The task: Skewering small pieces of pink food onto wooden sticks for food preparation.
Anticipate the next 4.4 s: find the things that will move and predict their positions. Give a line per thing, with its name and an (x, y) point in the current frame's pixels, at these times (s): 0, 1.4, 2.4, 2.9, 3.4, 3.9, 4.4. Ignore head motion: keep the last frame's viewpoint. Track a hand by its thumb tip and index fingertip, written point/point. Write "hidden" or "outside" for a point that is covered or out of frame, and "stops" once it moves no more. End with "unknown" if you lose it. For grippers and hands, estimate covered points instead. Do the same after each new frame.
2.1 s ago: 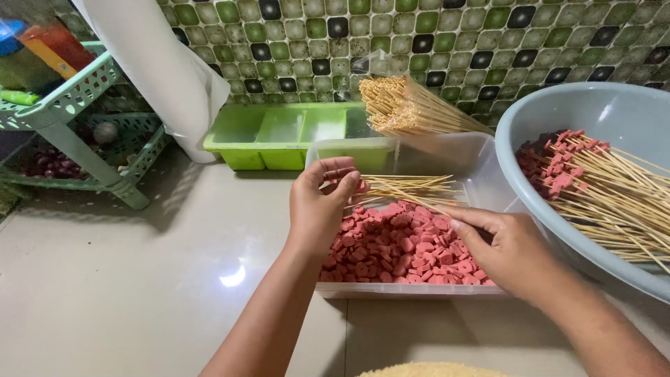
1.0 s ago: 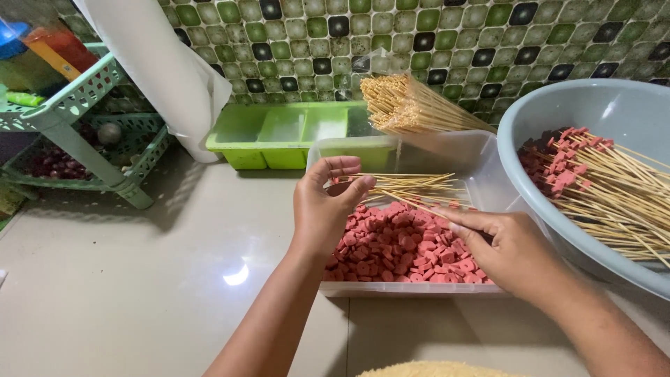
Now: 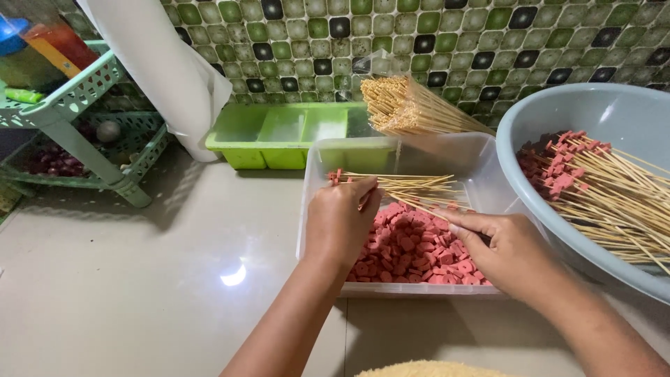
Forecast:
wooden skewer: (421, 207) (388, 186) hidden hidden hidden hidden hidden
wooden skewer: hidden hidden hidden (376, 112) (451, 194) (477, 189) (472, 186)
left hand: (371, 195)/(371, 179) (343, 166)/(341, 173) (370, 121)/(367, 124) (333, 95)/(340, 98) (461, 233)/(463, 221) (444, 255)/(416, 230) (391, 244)/(394, 237)
right hand: (463, 238)/(446, 220) (458, 226)/(452, 205) (461, 229)/(452, 210) (459, 233)/(450, 216) (481, 194)/(457, 205) (477, 207)/(460, 193) (479, 210)/(460, 196)

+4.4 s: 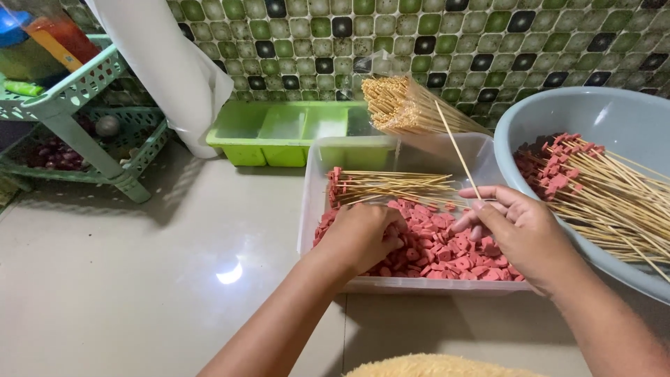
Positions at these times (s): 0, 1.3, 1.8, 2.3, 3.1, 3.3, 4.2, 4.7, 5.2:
wooden skewer: (473, 184) (425, 197) (427, 200) (426, 199) (427, 200) (427, 201) (392, 183) hidden hidden
left hand: (392, 241)/(394, 234) (366, 164)/(348, 142) (369, 168)/(355, 138) (369, 174)/(368, 157) (372, 182)/(373, 164) (375, 177)/(372, 163) (342, 165)/(336, 171) (369, 118)/(367, 130) (361, 121)/(363, 125)
right hand: (480, 208)/(461, 194) (460, 228)/(446, 211) (459, 229)/(448, 215) (459, 228)/(449, 214) (459, 230)/(450, 216) (460, 231)/(448, 216) (465, 217)/(465, 189) (466, 217)/(464, 194) (466, 217)/(465, 195)

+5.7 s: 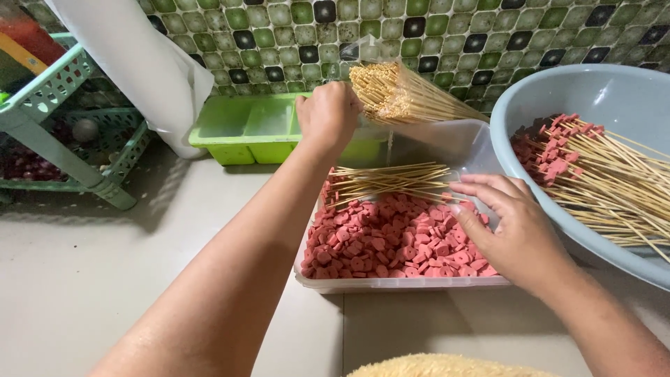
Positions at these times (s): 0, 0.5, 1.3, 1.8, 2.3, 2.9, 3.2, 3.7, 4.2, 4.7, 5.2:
wooden skewer: hidden (369, 103) (407, 131) (478, 201) (490, 198) (488, 199) (488, 202) (484, 202) (466, 196) (421, 207) (421, 212)
pink food slice: hidden hidden hidden hidden hidden hidden hidden hidden (361, 198) (362, 169) (362, 169)
left hand: (346, 114)/(353, 121) (340, 94)/(344, 105) (420, 167)/(423, 155) (468, 275)/(471, 267) (416, 228)/(404, 215) (371, 235)/(367, 238) (376, 253)/(378, 244) (368, 245)/(371, 231) (376, 219)/(383, 201) (363, 169)/(360, 156) (361, 169)/(354, 155)
right hand: (458, 210)/(452, 191) (458, 210)/(452, 192) (463, 204)/(448, 186) (493, 182)/(485, 145) (487, 203)/(497, 147) (482, 201)/(492, 149) (481, 202)/(489, 151) (477, 204)/(481, 156) (467, 211)/(455, 171) (445, 236)/(426, 207) (444, 237)/(423, 209)

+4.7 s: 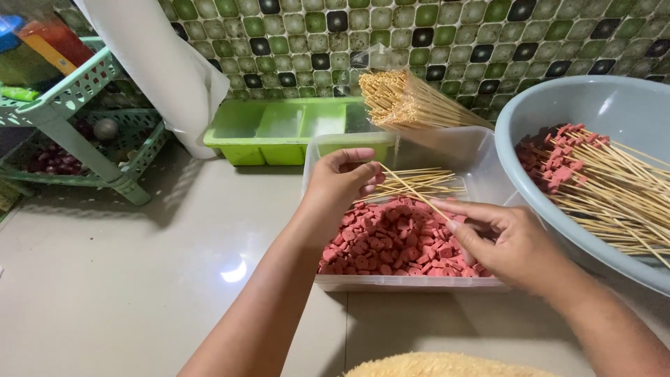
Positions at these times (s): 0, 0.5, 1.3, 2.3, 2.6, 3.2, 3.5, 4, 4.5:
wooden skewer: (431, 205) (432, 210) (435, 210) (422, 203) (398, 168) stops
pink food slice: (375, 168) (374, 168) (385, 167) (350, 170) (340, 171) (341, 166) stops
left hand: (376, 168)/(372, 156) (374, 168)/(367, 155) (382, 177)/(380, 164) (382, 179)/(387, 181) (346, 165)/(340, 172) (363, 148)/(355, 154) (384, 247)/(378, 234) (387, 240)/(387, 232) (380, 230)/(382, 230)
right hand: (453, 235)/(435, 207) (453, 236)/(432, 209) (454, 232)/(435, 210) (477, 202)/(449, 191) (508, 181)/(486, 159) (488, 194)/(471, 174) (483, 196)/(467, 177) (480, 200)/(465, 180) (477, 204)/(464, 183)

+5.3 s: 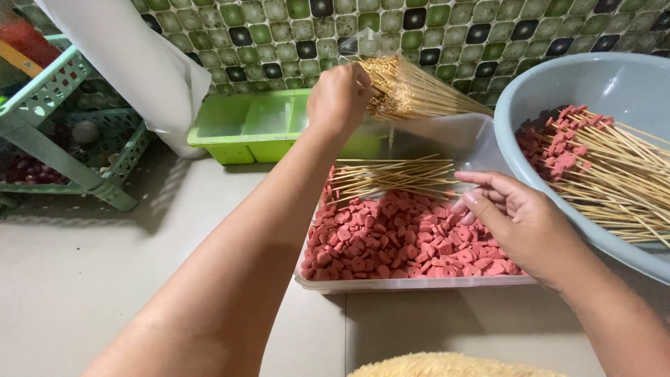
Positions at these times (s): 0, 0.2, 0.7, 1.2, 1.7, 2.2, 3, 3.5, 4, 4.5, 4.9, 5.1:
wooden skewer: hidden (403, 90) (356, 72) (506, 188) (509, 148) (490, 152) (412, 194) stops
left hand: (360, 94)/(365, 90) (364, 94)/(362, 95) (307, 49)/(305, 50) (483, 258)/(474, 259) (416, 249)/(409, 233) (403, 254)/(402, 250) (361, 175)/(362, 169) (357, 170)/(364, 168) (353, 167)/(361, 166) (351, 170)/(344, 160) (353, 174)/(355, 161) (359, 181)/(352, 156)
right hand: (471, 203)/(456, 179) (471, 204)/(455, 179) (471, 204)/(455, 179) (536, 155)/(457, 174) (492, 178)/(465, 200) (481, 185)/(456, 199) (456, 222)/(430, 199) stops

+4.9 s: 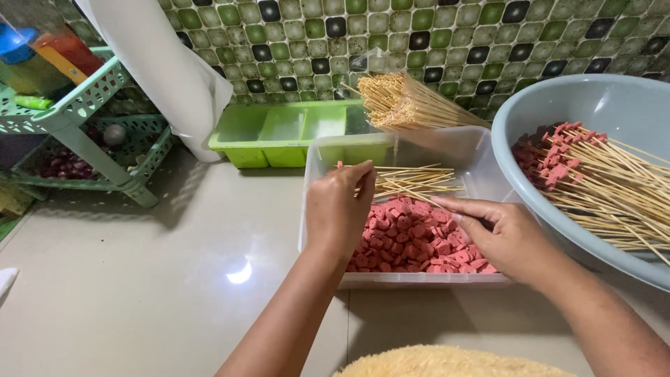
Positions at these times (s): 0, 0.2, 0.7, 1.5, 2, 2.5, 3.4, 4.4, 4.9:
wooden skewer: (421, 196) (421, 196) (392, 180) (396, 177) hidden hidden hidden hidden hidden
wooden skewer: hidden hidden hidden (394, 107) (395, 109) (348, 59) (459, 178) (462, 189) (451, 192)
left hand: (365, 175)/(367, 163) (371, 182)/(364, 159) (355, 166)/(357, 172) (351, 149)/(343, 171) (357, 79)/(350, 86) (309, 5)/(309, 13) (404, 259)/(405, 249) (413, 245)/(403, 240) (394, 206)/(386, 212)
right hand: (460, 222)/(436, 201) (462, 223)/(438, 203) (465, 208)/(460, 169) (468, 214)/(463, 181) (466, 216)/(461, 186) (465, 217)/(458, 191) (474, 199)/(453, 194) (470, 205)/(453, 205) (468, 208)/(449, 196)

